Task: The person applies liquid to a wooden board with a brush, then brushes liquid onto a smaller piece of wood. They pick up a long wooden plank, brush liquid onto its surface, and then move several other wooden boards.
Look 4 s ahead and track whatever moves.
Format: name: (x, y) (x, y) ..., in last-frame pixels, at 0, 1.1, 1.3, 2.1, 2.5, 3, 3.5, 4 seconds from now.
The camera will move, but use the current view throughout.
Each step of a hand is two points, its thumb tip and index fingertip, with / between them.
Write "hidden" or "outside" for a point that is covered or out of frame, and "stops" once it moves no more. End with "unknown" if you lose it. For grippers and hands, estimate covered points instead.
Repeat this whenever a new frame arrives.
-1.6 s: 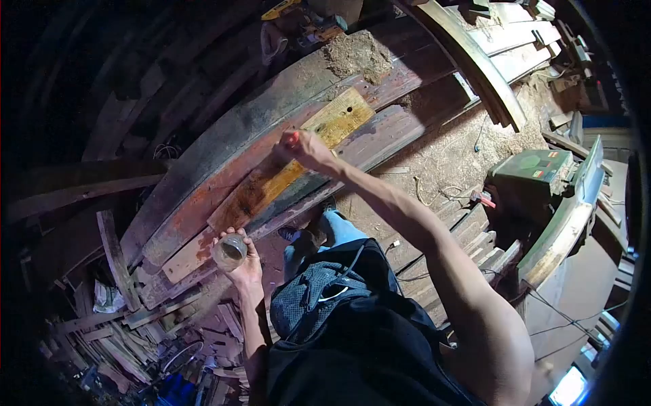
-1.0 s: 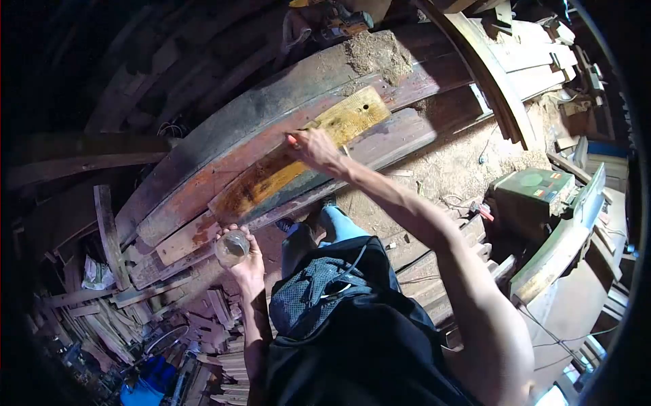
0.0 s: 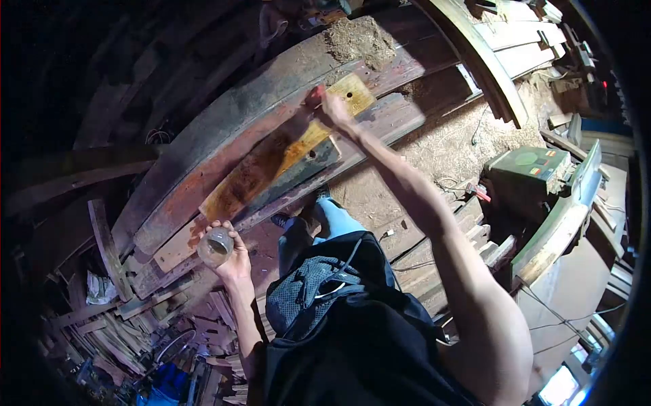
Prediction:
paintbrush with red-tipped handle: (311, 100) (365, 80) (371, 79) (371, 84) (326, 92) (258, 141) (201, 211) (247, 160)
clear plastic cup of varnish: (216, 247) (222, 247) (221, 243) (218, 247) (215, 252) (203, 265) (193, 284) (189, 291)
left hand: (202, 236)/(208, 229) (207, 237)/(215, 231) (208, 233)/(214, 227) (205, 237)/(212, 230) (203, 244)/(209, 233) (192, 261)/(195, 251) (183, 282)/(186, 274) (179, 288)/(181, 282)
right hand: (309, 99)/(313, 98) (363, 81)/(370, 79) (363, 81)/(371, 78) (365, 81)/(371, 79) (326, 90)/(326, 87) (259, 141)/(262, 138) (207, 210)/(205, 202) (250, 154)/(250, 148)

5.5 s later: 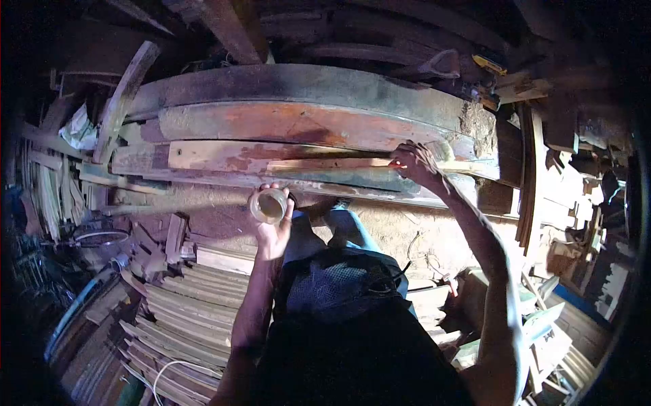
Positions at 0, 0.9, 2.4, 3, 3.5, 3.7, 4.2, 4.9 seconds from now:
paintbrush with red-tipped handle: (419, 157) (424, 143) (299, 236) (297, 220) (312, 218) (307, 228) (308, 173) (288, 162)
clear plastic cup of varnish: (269, 205) (264, 205) (286, 198) (288, 203) (288, 210) (285, 210) (256, 212) (237, 216)
left hand: (254, 195)/(264, 189) (250, 192)/(261, 186) (268, 181)/(287, 186) (269, 183)/(282, 184) (266, 189)/(280, 190) (264, 191)/(275, 192) (237, 199)/(248, 196) (221, 201)/(229, 198)
right hand: (395, 169)/(392, 161) (407, 150)/(404, 134) (301, 245)/(294, 231) (289, 223)/(288, 206) (310, 219)/(311, 204) (304, 240)/(307, 221) (311, 172)/(312, 164) (295, 161)/(299, 153)

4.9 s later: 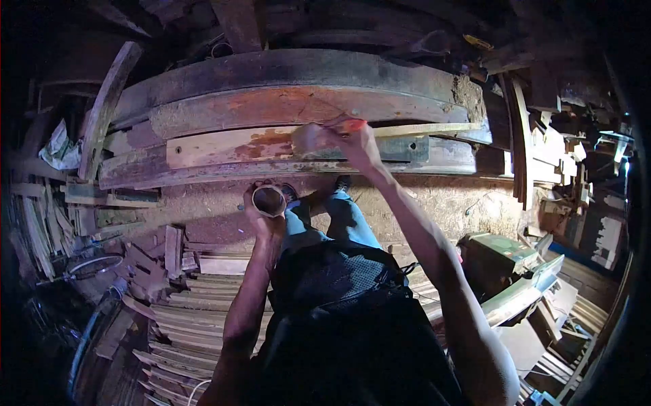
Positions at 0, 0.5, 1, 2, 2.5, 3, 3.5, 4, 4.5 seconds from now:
paintbrush with red-tipped handle: (325, 135) (462, 131) (368, 129) (480, 126) (470, 130) (486, 131) (428, 130) (444, 130) (485, 223)
clear plastic cup of varnish: (269, 201) (262, 194) (283, 186) (358, 163) (367, 161) (367, 170) (329, 191) (296, 218) (352, 193)
golden varnished wooden board: (387, 131) (387, 131) (387, 131) (387, 131) (387, 131) (387, 131) (387, 131) (386, 131) (438, 198)
left hand: (248, 188)/(258, 183) (244, 181)/(255, 178) (271, 172)/(279, 167) (348, 148)/(358, 142) (358, 145)/(368, 140) (360, 154)/(367, 150) (315, 178)/(324, 172) (279, 205)/(288, 202) (348, 169)/(362, 172)
right hand: (333, 132)/(335, 125) (464, 127)/(461, 126) (371, 135)/(372, 125) (483, 127)/(479, 124) (469, 133)/(471, 124) (482, 138)/(488, 128) (429, 138)/(428, 130) (417, 136)/(414, 129) (467, 224)/(470, 214)

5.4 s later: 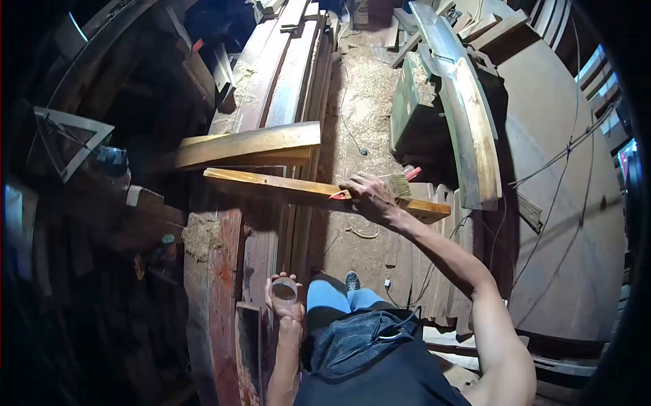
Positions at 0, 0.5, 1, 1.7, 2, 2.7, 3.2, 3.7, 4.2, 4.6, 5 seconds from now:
paintbrush with red-tipped handle: (374, 189) (303, 131) (266, 111) (273, 95) (279, 67) (257, 155) (264, 146) (273, 151) (315, 144) (344, 88) (351, 59)
clear plastic cup of varnish: (284, 292) (253, 242) (239, 208) (245, 182) (251, 173) (259, 190) (270, 192) (282, 188) (311, 179) (336, 127) (351, 56)
golden varnished wooden board: (328, 193) (278, 148) (250, 132) (255, 132) stops
left hand: (266, 280)/(274, 277) (237, 232)/(245, 227) (224, 203)/(229, 196) (233, 176)/(238, 170) (241, 164)/(248, 159) (249, 185)/(259, 182) (251, 196)/(258, 186) (260, 190)/(269, 183) (300, 174)/(310, 171) (325, 119)/(336, 120) (340, 52)/(346, 51)
right hand: (347, 199)/(344, 187) (285, 141)/(278, 135) (249, 117)/(248, 116) (252, 98)/(255, 98) (264, 66)/(274, 73) (258, 164)/(252, 154) (265, 147)/(261, 145) (272, 153)/(271, 151) (316, 151)/(312, 141) (348, 95)/(343, 83) (382, 15)/(375, 13)

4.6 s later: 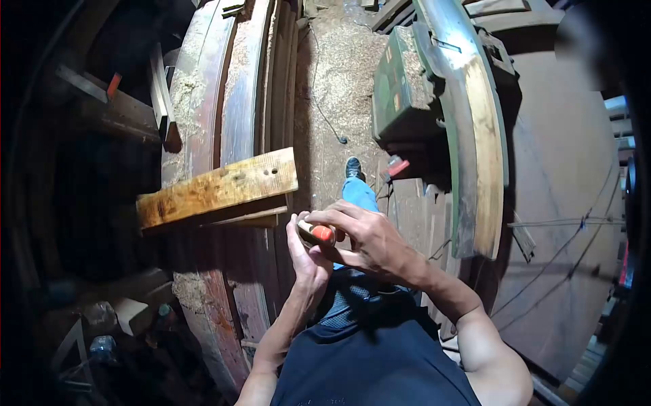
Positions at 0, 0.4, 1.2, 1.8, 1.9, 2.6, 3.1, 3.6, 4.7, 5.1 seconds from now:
paintbrush with red-tipped handle: (314, 231) (321, 91) (265, 9) outside outside (225, 23) (218, 47) (223, 73) (249, 74) (328, 168)
clear plastic cup of varnish: (308, 230) (321, 82) (269, 7) outside outside (227, 21) (217, 46) (224, 68) (244, 74) (326, 175)
pale unvarnished wooden plank: (233, 5) (233, 5) (233, 5) (233, 5) outside outside outside outside (202, 38) (198, 142)
left hand: (291, 218)/(307, 216) (302, 74)/(313, 70) (256, 6)/(264, 3) outside outside (216, 27)/(217, 23) (204, 55)/(205, 49) (211, 75)/(209, 69) (237, 87)/(228, 82) (333, 197)/(314, 190)
right hand: (322, 250)/(312, 217) (380, 17)/(364, 3) outside outside outside/(255, 1) outside outside outside (246, 8)/(255, 9) (222, 77)/(227, 75)

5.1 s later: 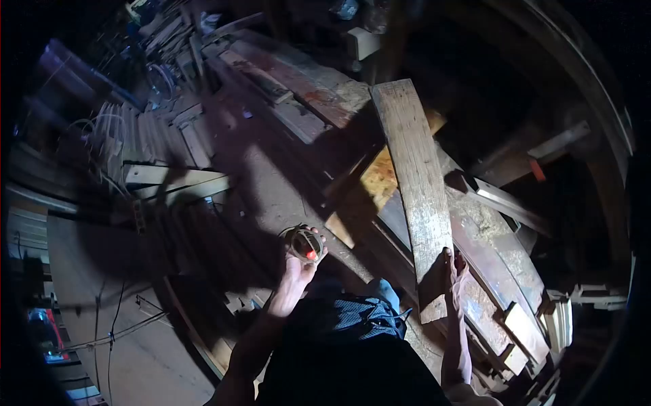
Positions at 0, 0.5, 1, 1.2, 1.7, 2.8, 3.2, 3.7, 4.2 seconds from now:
paintbrush with red-tipped handle: (307, 249) (224, 218) (191, 160) (182, 145) (178, 115) (197, 49) (207, 40) (209, 41) (213, 50)
clear plastic cup of varnish: (305, 244) (227, 215) (195, 157) (185, 143) (180, 113) (203, 49) (211, 42) (212, 43) (214, 50)
pale unvarnished wooden plank: (420, 193) (325, 138) (280, 96) (271, 86) (256, 63) (277, 72) (267, 77) (272, 78) (274, 78)
left hand: (290, 234)/(304, 228) (218, 209)/(225, 204) (186, 156)/(193, 149) (180, 141)/(184, 136) (174, 111)/(181, 108) (203, 45)/(207, 45) (213, 38)/(217, 38) (215, 39)/(218, 39) (216, 46)/(219, 47)
right hand: (447, 251)/(447, 256) (360, 166)/(367, 178) (298, 103)/(306, 109) (284, 91)/(292, 97) (257, 65)/(263, 71) (259, 73)/(260, 81) (248, 73)/(247, 81) (250, 73)/(249, 80) (204, 39)/(214, 35)

